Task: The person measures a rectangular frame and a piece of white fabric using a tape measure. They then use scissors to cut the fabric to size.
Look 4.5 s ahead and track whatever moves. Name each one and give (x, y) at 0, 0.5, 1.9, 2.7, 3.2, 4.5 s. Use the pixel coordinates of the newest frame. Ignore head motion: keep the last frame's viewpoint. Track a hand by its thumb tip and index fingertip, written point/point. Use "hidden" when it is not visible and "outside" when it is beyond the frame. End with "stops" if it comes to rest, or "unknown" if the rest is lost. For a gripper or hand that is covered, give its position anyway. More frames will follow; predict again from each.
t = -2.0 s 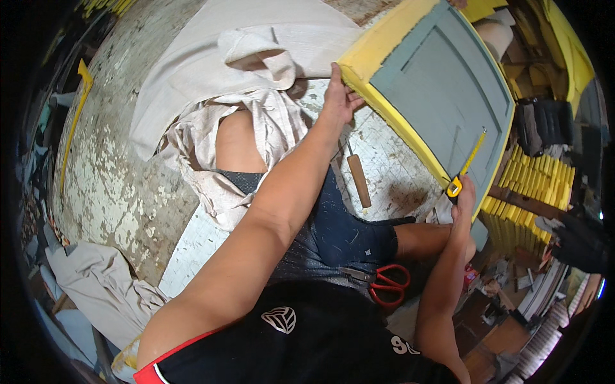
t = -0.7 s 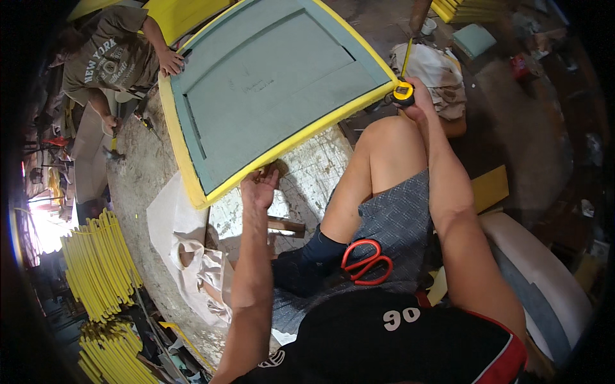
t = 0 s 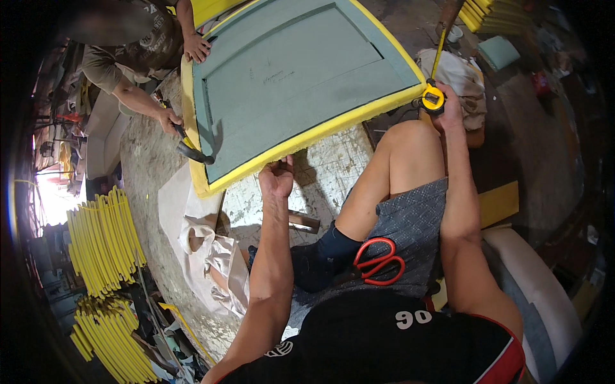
grey panel with yellow foam edges: (293, 84) (278, 79) (213, 35) (217, 33) (222, 34) (225, 38)
yellow and black tape measure: (432, 99) (439, 87) (395, 87) (391, 83) hidden (392, 86)
left hand: (267, 159)/(271, 153) (236, 154)/(234, 150) (196, 30)/(222, 6) (200, 32)/(221, 11) (202, 38)/(221, 18) (203, 43)/(226, 26)
right hand: (435, 82)/(427, 79) (448, 67)/(442, 58) (379, 81)/(403, 64) (376, 80)/(399, 61) unknown

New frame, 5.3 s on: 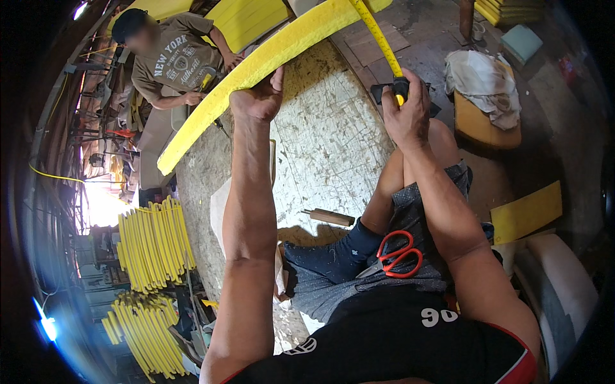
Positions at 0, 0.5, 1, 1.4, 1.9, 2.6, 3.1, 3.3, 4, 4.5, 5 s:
grey panel with yellow foam edges: (258, 61) (256, 60) (257, 60) (260, 62) (271, 65) (310, 100) stops
yellow and black tape measure: (401, 90) (401, 90) (401, 90) (401, 91) (415, 91) (423, 87) (416, 84) (410, 85) (380, 112) (342, 165) (343, 160)
left hand: (240, 67)/(253, 54) (238, 67)/(251, 51) (238, 68)/(252, 53) (239, 71)/(254, 54) (248, 81)/(264, 65) (324, 147)/(341, 138) (349, 162)/(365, 160) (339, 175)/(352, 173) (356, 211)/(354, 205) (344, 203)/(341, 191) (339, 205)/(340, 195)
right hand: (387, 90)/(405, 70) (387, 91)/(405, 71) (388, 91)/(404, 71) (389, 91)/(405, 72) (400, 88)/(420, 71) (409, 84)/(427, 70) (404, 84)/(417, 69) (398, 86)/(408, 69) (373, 117)/(371, 104) (333, 174)/(338, 154) (334, 169)/(340, 150)

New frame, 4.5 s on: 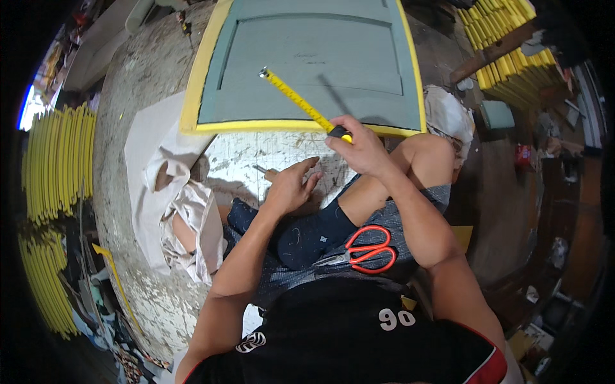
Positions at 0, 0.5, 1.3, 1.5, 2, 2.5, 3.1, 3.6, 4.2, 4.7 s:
yellow and black tape measure: (340, 135) (346, 132) (347, 131) (348, 132) (352, 131) (355, 130) (354, 132) (354, 132) (351, 134) (319, 167)
right hand: (329, 140)/(337, 122) (336, 136)/(344, 120) (338, 137)/(346, 118) (341, 138)/(347, 119) (344, 138)/(349, 120) (344, 137)/(349, 118) (345, 136)/(349, 117) (345, 138)/(350, 120) (340, 140)/(342, 123) (306, 176)/(309, 157)

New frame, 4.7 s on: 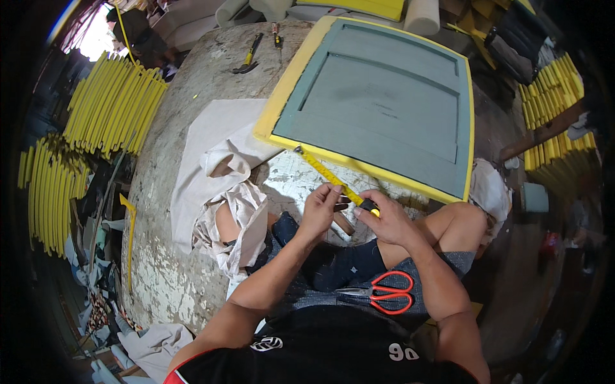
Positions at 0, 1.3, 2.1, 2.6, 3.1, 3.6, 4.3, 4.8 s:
yellow and black tape measure: (370, 207) (382, 203) (385, 203) (387, 202) (385, 201) (381, 202) (378, 203) (375, 214)
left hand: (336, 186)/(342, 192) (305, 136)/(297, 127) (296, 127)/(277, 117) (295, 124)/(276, 110) (303, 124)/(279, 107) (375, 209)/(365, 179) (375, 216)/(375, 190) (373, 219)/(376, 199)
right hand: (357, 212)/(364, 196) (383, 187)/(380, 185) (385, 187)/(384, 181) (385, 186)/(386, 178) (383, 185)/(384, 178) (381, 186)/(381, 179) (386, 182)/(383, 188) (390, 179)/(388, 183)

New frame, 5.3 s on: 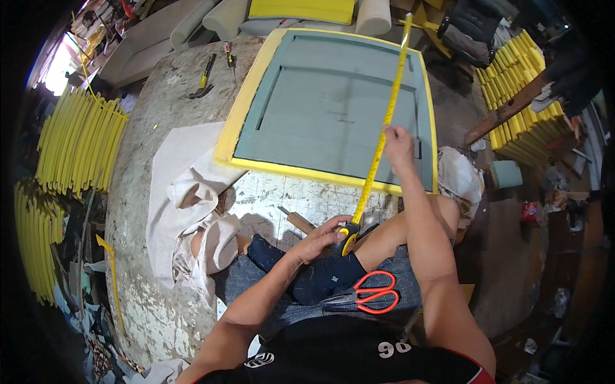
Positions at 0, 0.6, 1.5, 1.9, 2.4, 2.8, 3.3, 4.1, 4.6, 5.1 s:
yellow and black tape measure: (347, 236) (334, 200) (287, 186) (274, 182) (265, 195) (267, 206) stops
left hand: (346, 235)/(353, 218) (327, 185)/(337, 184) (280, 167)/(294, 171) (267, 163)/(281, 168) (257, 180)/(269, 177) (263, 193)/(269, 184) (259, 191)/(270, 186) stops
right hand: (386, 127)/(385, 131) (344, 153)/(344, 154) (341, 154)/(345, 144) (342, 156)/(346, 146) stops

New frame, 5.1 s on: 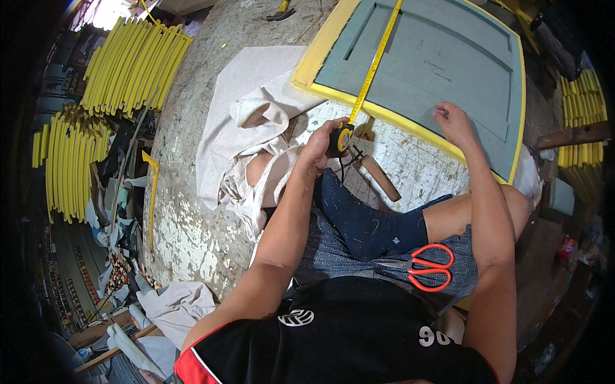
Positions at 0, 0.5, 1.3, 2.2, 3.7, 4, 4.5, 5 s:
yellow and black tape measure: (340, 139) (340, 139) (340, 139) (341, 139) (341, 138) (344, 140) (397, 144) (412, 177)
left hand: (336, 123)/(350, 122) (337, 123)/(349, 122) (336, 123)/(349, 123) (336, 122)/(349, 122) (337, 122)/(349, 121) (343, 124)/(352, 122) (395, 131)/(395, 123) (400, 164)/(399, 154)
right hand: (436, 113)/(439, 106) (436, 113)/(439, 107) (436, 113)/(438, 107) (436, 113)/(438, 107) (436, 113)/(438, 106) (436, 113)/(439, 106) (412, 119)/(408, 115) (422, 151)/(409, 147)

